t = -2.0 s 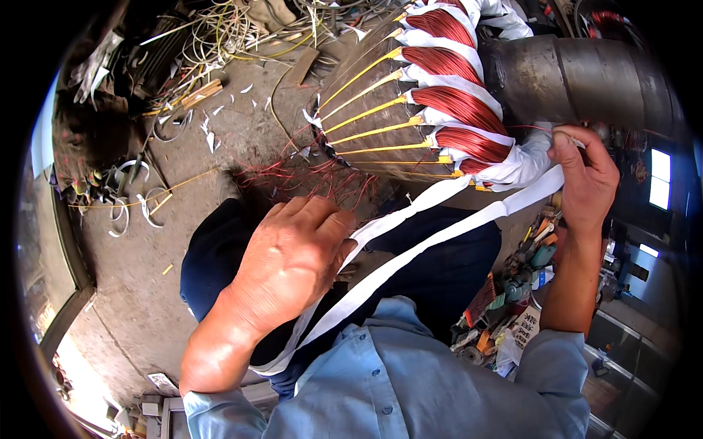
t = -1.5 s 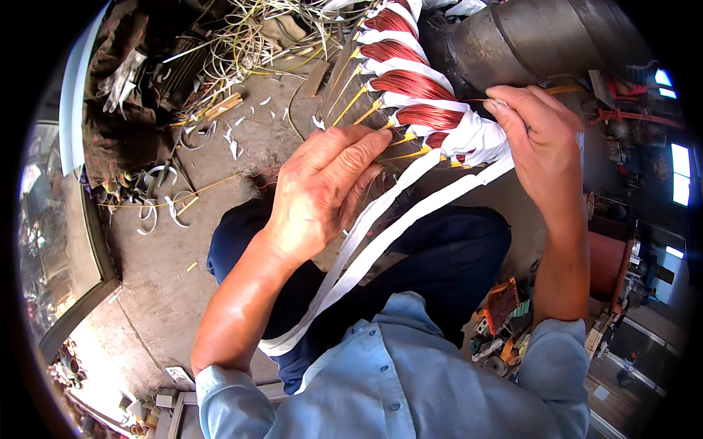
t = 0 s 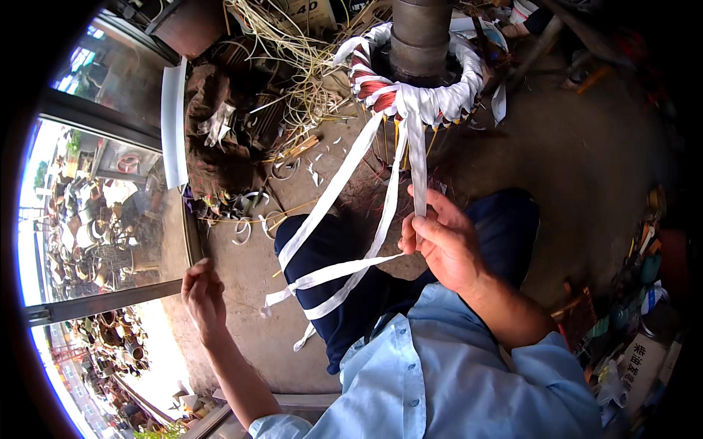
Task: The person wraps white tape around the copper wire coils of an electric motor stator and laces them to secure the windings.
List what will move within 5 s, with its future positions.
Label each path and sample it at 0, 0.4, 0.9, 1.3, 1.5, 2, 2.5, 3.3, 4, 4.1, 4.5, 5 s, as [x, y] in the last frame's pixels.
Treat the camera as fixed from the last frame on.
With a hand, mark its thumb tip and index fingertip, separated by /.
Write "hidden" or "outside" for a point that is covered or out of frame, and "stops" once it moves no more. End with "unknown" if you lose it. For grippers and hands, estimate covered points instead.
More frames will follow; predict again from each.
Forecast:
white binding tape: [416, 165] [417, 190] [397, 168] [406, 182] [421, 186] [415, 172] [410, 200] [404, 188] [403, 210] [398, 211] [410, 223] [274, 205]
left hand: [205, 274]/[203, 268] [358, 148]/[368, 154] [216, 351]/[221, 358] [206, 313]/[215, 315] [295, 170]/[308, 167] [278, 199]/[278, 211] [212, 335]/[216, 340] [305, 162]/[310, 169] [218, 264]/[223, 269] [235, 230]/[242, 235] [382, 148]/[377, 162] [234, 263]/[237, 267]
right hand: [422, 220]/[410, 189] [427, 286]/[415, 261] [402, 245]/[383, 212] [399, 260]/[380, 238] [426, 278]/[405, 251] [409, 263]/[389, 236] [343, 270]/[333, 265] [371, 298]/[352, 283] [384, 311]/[368, 298] [384, 321]/[367, 304] [393, 356]/[367, 332] [402, 35]/[367, 33]

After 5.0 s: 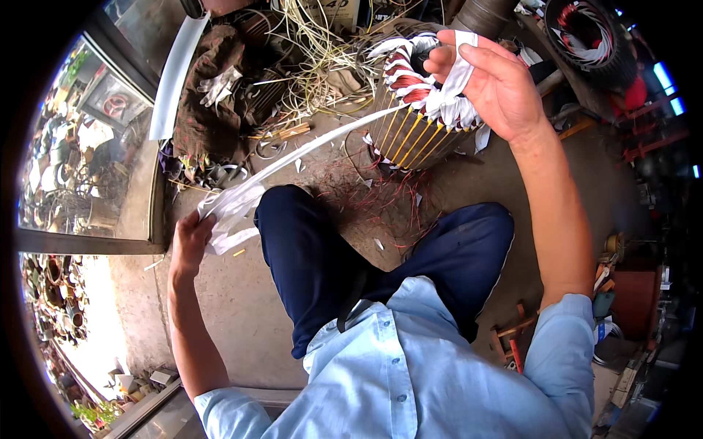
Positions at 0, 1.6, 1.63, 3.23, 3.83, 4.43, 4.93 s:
white binding tape: [297, 154] [301, 206] [302, 206] [297, 248] [350, 189] [404, 240] [457, 183]
thin copper lacing wire: hidden hidden hidden hidden hidden [394, 187] [482, 75]
left hand: [214, 221]/[216, 226] [219, 323]/[220, 328] [218, 325]/[220, 330] [228, 363]/[230, 369] [219, 215]/[262, 203] [307, 164]/[339, 178] [404, 128]/[404, 140]
right hand: [468, 49]/[438, 37] [433, 80]/[428, 73] [433, 80]/[428, 73] [354, 172]/[359, 173] [317, 295]/[299, 252] [445, 206]/[445, 200] [523, 104]/[528, 97]

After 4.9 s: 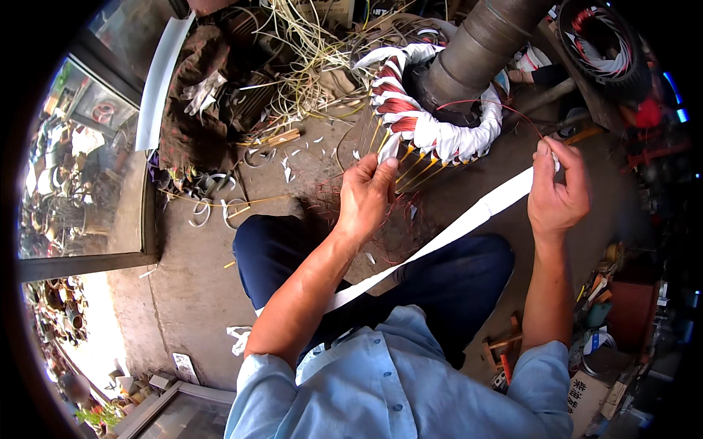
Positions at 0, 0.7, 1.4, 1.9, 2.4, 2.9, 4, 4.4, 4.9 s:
white binding tape: [450, 234] [461, 183] [456, 174] [452, 180] [442, 205] [407, 200] [340, 250] [402, 214] [394, 233]
thin copper lacing wire: [494, 103] [464, 97] [461, 94] [462, 97] [460, 101] [431, 103] hidden hidden hidden
left hand: [396, 160]/[396, 170] [437, 183]/[432, 186] [436, 187]/[432, 190] [433, 193]/[431, 196] [425, 202]/[425, 214] [378, 176]/[382, 173] [148, 325]/[156, 328] [145, 345]/[141, 343] [377, 151]/[371, 161]
right hand: [540, 145]/[548, 139] [507, 106]/[507, 99] [499, 93]/[499, 90] [494, 86]/[496, 88] [489, 84]/[495, 86] [442, 97]/[445, 97] [434, 170]/[429, 143] [368, 255]/[352, 243] [355, 327]/[341, 316]

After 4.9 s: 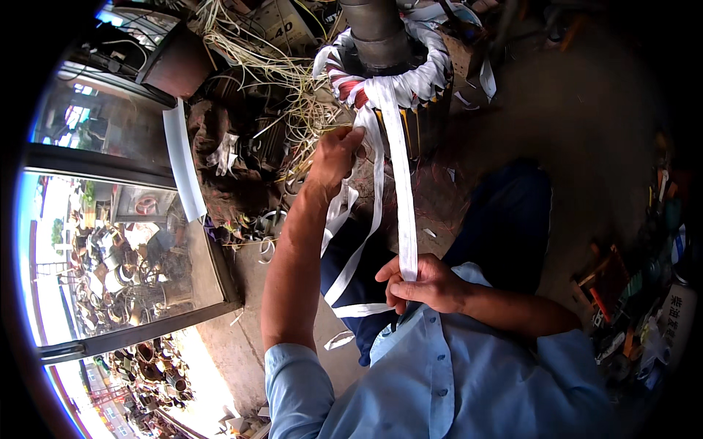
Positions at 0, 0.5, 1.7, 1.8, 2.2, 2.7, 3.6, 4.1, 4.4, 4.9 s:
white binding tape: [403, 192] [376, 184] [403, 190] [400, 188] [393, 192] [412, 198] [285, 241] [329, 228] [314, 223] [336, 187]
left hand: [360, 132]/[365, 142] [250, 365]/[256, 373] [267, 236]/[272, 245] [238, 295]/[244, 302] [249, 379]/[255, 384] [350, 126]/[358, 133] [267, 326]/[269, 333] [298, 372]/[301, 376] [274, 288]/[288, 287] [345, 244]/[338, 244]
right hand: [392, 288]/[380, 282] [367, 244]/[354, 239] [401, 279]/[385, 265] [391, 267]/[374, 254] [378, 276]/[365, 273] [431, 369]/[412, 376] [359, 254]/[280, 128] [335, 43]/[329, 19] [333, 53]/[314, 13] [334, 67]/[310, 28]

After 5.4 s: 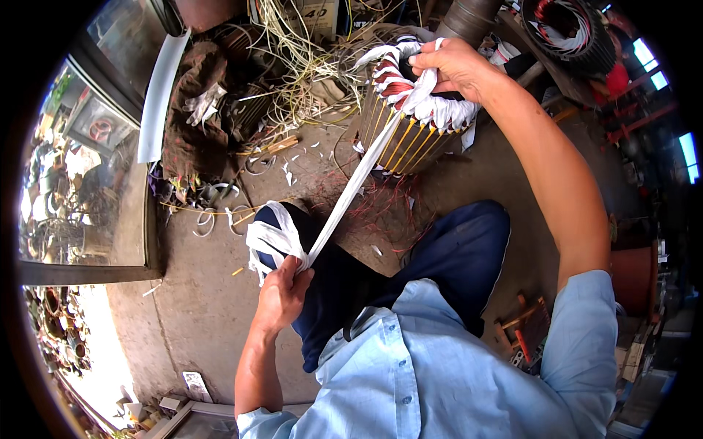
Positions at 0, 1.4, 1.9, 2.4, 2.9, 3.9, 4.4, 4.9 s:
white binding tape: [351, 189] [310, 232] [327, 211] [354, 172] [354, 172] [409, 238] [420, 219] [477, 180]
thin copper lacing wire: hidden hidden hidden hidden hidden [426, 189] [431, 158] [460, 82]
left hand: [307, 273]/[298, 278] [232, 351]/[231, 356] [221, 302]/[226, 311] [238, 240]/[237, 235] [246, 236]/[251, 242] [392, 189]/[386, 189] [388, 170]/[382, 171] [451, 223]/[445, 204]
right hand: [409, 61]/[414, 58] [421, 84]/[420, 81] [404, 91]/[424, 95] [398, 102]/[419, 99] [425, 116]/[445, 114] [459, 198]/[459, 198] [476, 175]/[479, 163] [491, 89]/[487, 80]

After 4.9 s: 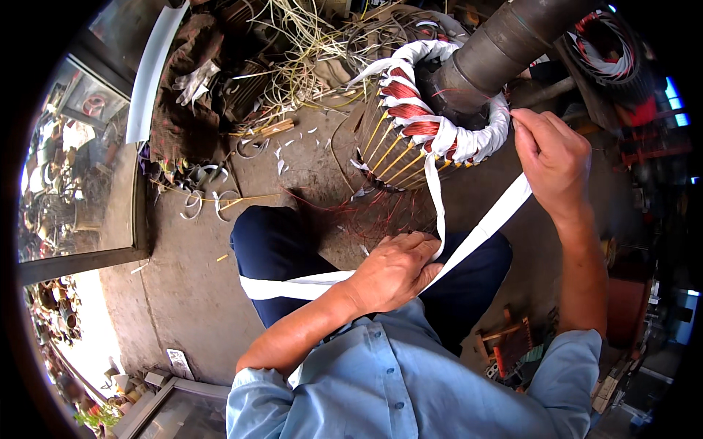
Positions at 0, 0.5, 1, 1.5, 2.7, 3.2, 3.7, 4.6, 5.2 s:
white binding tape: [478, 234] [446, 198] [393, 208] [393, 208] [401, 256] [393, 242] [369, 172] [439, 247] [351, 205]
thin copper lacing wire: [483, 108] [465, 118] [439, 115] [396, 130] hidden hidden hidden hidden hidden
left hand: [438, 270]/[437, 244] [403, 221]/[399, 210] [395, 155]/[394, 141] [380, 133]/[383, 142] [391, 149]/[397, 136] [316, 213]/[315, 215] [132, 399]/[130, 388] [230, 247]/[233, 258] [151, 366]/[156, 372]
right hand: [521, 125]/[520, 114] [493, 121]/[490, 116] [456, 115]/[456, 113] [473, 94]/[464, 79] [483, 205]/[478, 180] [478, 207]/[469, 177] [408, 229]/[388, 200] [435, 401]/[409, 377] [342, 345]/[311, 322]

